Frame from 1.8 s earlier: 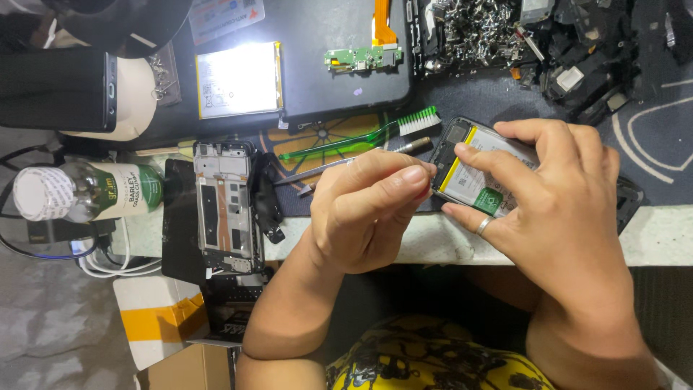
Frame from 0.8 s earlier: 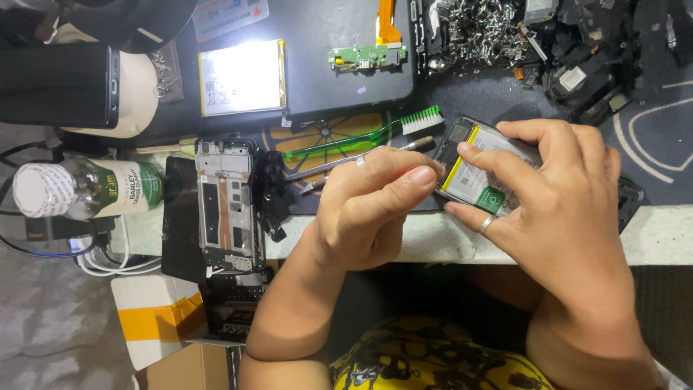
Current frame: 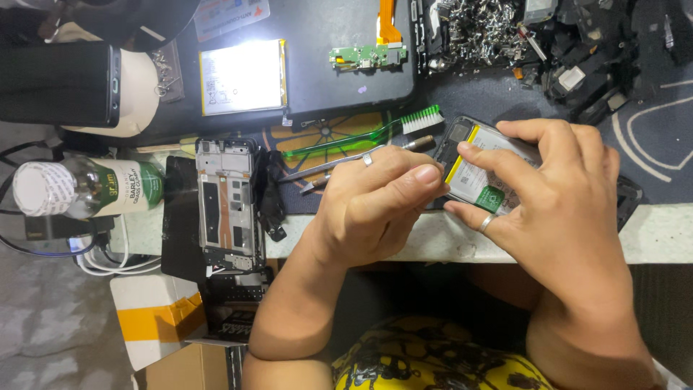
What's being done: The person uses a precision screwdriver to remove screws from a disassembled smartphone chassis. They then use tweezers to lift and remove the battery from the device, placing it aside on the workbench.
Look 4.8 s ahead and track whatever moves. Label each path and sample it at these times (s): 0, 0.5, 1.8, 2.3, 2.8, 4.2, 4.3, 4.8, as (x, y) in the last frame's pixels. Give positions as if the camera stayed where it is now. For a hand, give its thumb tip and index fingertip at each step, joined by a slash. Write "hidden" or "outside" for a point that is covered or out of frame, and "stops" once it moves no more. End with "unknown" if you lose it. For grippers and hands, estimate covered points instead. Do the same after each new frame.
opened black smartphone with yellow-edged battery: (522, 179) (521, 179) (528, 187) (530, 188) (525, 186) (525, 195) stops
red-capped precision screwdriver: hidden hidden (397, 160) (399, 159) (395, 161) (401, 175) (415, 186) (392, 173)
left hand: (435, 185)/(437, 164) (438, 190)/(441, 174) (432, 177)/(428, 169) (436, 181)/(429, 171) (438, 177)/(431, 167) (416, 187)/(358, 151) (421, 200)/(373, 164) (410, 181)/(347, 158)
right hand: (453, 207)/(468, 151) (453, 207)/(470, 153) (451, 211)/(469, 154) (452, 208)/(467, 153) (451, 209)/(469, 154) (468, 186)/(479, 179) (467, 183)/(480, 178) (567, 187)/(565, 188)

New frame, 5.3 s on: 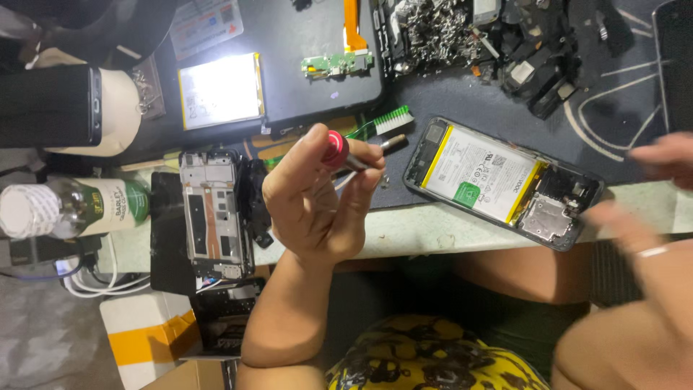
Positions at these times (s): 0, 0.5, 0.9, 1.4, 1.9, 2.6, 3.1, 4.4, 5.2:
opened black smartphone with yellow-edged battery: (502, 182) (495, 183) (457, 179) (459, 171) (461, 168) (475, 178) (473, 188) (462, 185) (457, 189)
red-capped precision screwdriver: (352, 161) (351, 160) (373, 161) (367, 204) (376, 188) (345, 200) stops
left hand: (371, 169)/(312, 133) (367, 169)/(310, 130) (367, 173)/(361, 132) (359, 212)/(373, 199) (371, 211)/(383, 188) (394, 167)/(401, 140) (405, 182)/(393, 162) (426, 227)/(429, 203) (434, 222)/(427, 213)
right hand: (566, 225)/(611, 185) (523, 237)/(577, 181) (500, 229)/(545, 173) (524, 197)/(541, 159) (552, 160)/(541, 150) (538, 181)/(540, 152) (524, 207)/(545, 148) (496, 245)/(577, 168) (502, 246)/(584, 171)

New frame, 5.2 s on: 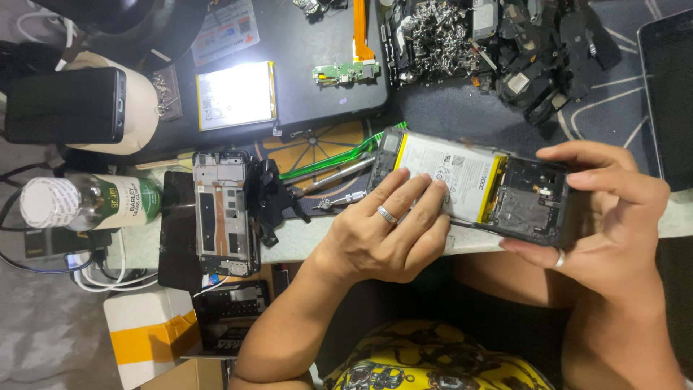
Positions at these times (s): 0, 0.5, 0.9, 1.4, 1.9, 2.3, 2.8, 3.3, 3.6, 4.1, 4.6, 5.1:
opened black smartphone with yellow-edged battery: (471, 186) (502, 199) (507, 178) (488, 172) (493, 172) (492, 173) (493, 167) (495, 164) (500, 166) (502, 160) (509, 159) (508, 160)
flat metal pry tool: hidden hidden hidden hidden hidden hidden hidden (338, 158) (333, 160) (312, 134) (382, 209) (373, 249)
green toothbrush: (346, 156) (346, 156) (346, 156) (346, 156) (346, 156) (346, 156) (346, 156) (339, 143) (335, 144) (335, 159) stops
crumpled black tape scrap: (274, 202) (274, 202) (274, 202) (274, 202) (274, 202) (274, 202) hidden hidden hidden hidden (248, 283) hidden
left hand: (443, 223)/(435, 214) (468, 214)/(477, 191) (473, 193)/(482, 163) (396, 173)/(393, 157) (300, 236)/(287, 223) (272, 260)/(265, 248) (312, 188)/(317, 176) (304, 186)/(302, 188) (297, 174)/(296, 174) (313, 164)/(297, 145) (373, 216)/(388, 203) (387, 217)/(386, 209)
right hand: (507, 247)/(585, 175) (557, 218)/(599, 193) (499, 193)/(509, 178) (504, 189)/(507, 175) (499, 194)/(507, 179) (500, 192)/(505, 178) (501, 192)/(504, 176) (502, 188)/(504, 169) (497, 195)/(500, 175) (489, 191)/(497, 166) (486, 181)/(497, 157) (487, 183)/(499, 161)

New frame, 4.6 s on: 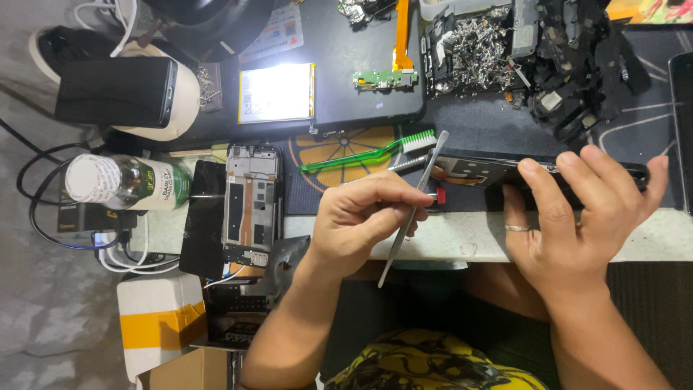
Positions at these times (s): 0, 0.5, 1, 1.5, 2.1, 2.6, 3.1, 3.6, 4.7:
opened black smartphone with yellow-edged battery: (536, 172) (535, 173) (536, 173) (538, 173) (537, 173) (544, 174) (540, 178) (535, 181) (525, 189)
flat metal pry tool: (413, 209) (405, 244) (405, 224) (416, 226) (422, 224) (464, 267) (458, 272) (433, 260) (431, 275)
left hand: (404, 214)/(421, 202) (420, 215)/(424, 205) (440, 207)/(437, 197) (444, 207)/(441, 203) (455, 202)/(459, 192) (473, 213)/(474, 211) (466, 215)/(466, 221) (462, 213)/(459, 207) (456, 219)/(444, 227)
right hand: (511, 192)/(525, 169) (512, 194)/(528, 172) (510, 195)/(528, 172) (508, 196)/(526, 173) (508, 197)/(526, 172) (505, 190)/(529, 170) (508, 187)/(523, 170) (509, 191)/(526, 172) (480, 180)/(514, 160)

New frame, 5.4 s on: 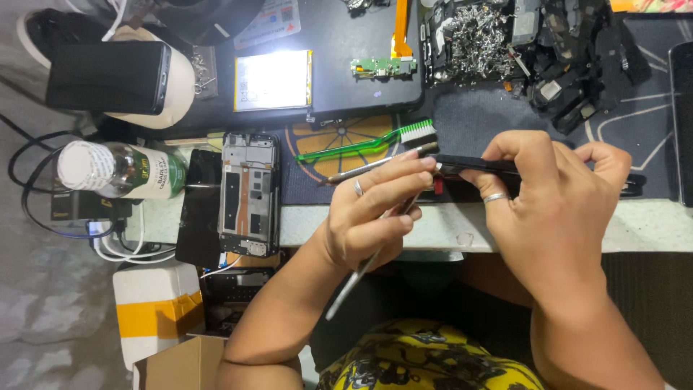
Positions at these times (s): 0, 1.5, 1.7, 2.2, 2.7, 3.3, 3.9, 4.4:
opened black smartphone with yellow-edged battery: (525, 173) (534, 190) (547, 176) (547, 178) (553, 176) (550, 131) (557, 136) (536, 138)
flat metal pry tool: (377, 251) (386, 230) (408, 254) (416, 262) (407, 270) (366, 223) (384, 213) (371, 233)
left hand: (421, 206)/(403, 217) (430, 197)/(421, 198) (438, 217)/(433, 211) (441, 218)/(428, 221) (443, 220)/(424, 229) (477, 163)/(443, 176) (496, 159)/(443, 169) (493, 168)/(436, 189)
right hand: (473, 168)/(496, 156) (485, 174)/(505, 185) (485, 188)/(502, 191) (482, 187)/(499, 190) (500, 206)/(519, 201) (636, 109)/(609, 119) (638, 118)/(640, 97) (468, 170)/(613, 125)

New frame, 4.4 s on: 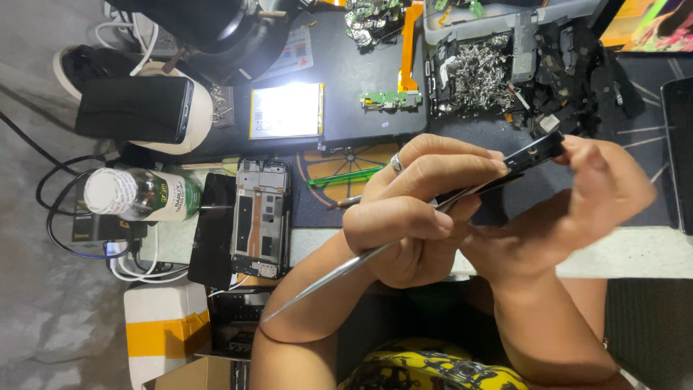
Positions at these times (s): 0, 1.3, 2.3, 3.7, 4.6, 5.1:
opened black smartphone with yellow-edged battery: (514, 168) (515, 169) (525, 169) (521, 164) (538, 151) (545, 145)
flat metal pry tool: (374, 251) (444, 285) (402, 288) (412, 279) (388, 209) (380, 208)
left hand: (479, 194)/(430, 212) (478, 232)/(461, 258) (474, 191)/(451, 217) (463, 186)/(451, 201) (456, 173)/(422, 177) (463, 166)/(429, 173)
right hand: (459, 195)/(580, 157) (492, 179)/(551, 162) (461, 178)/(544, 156) (458, 175)/(549, 151) (456, 179)/(577, 139) (463, 168)/(581, 136)

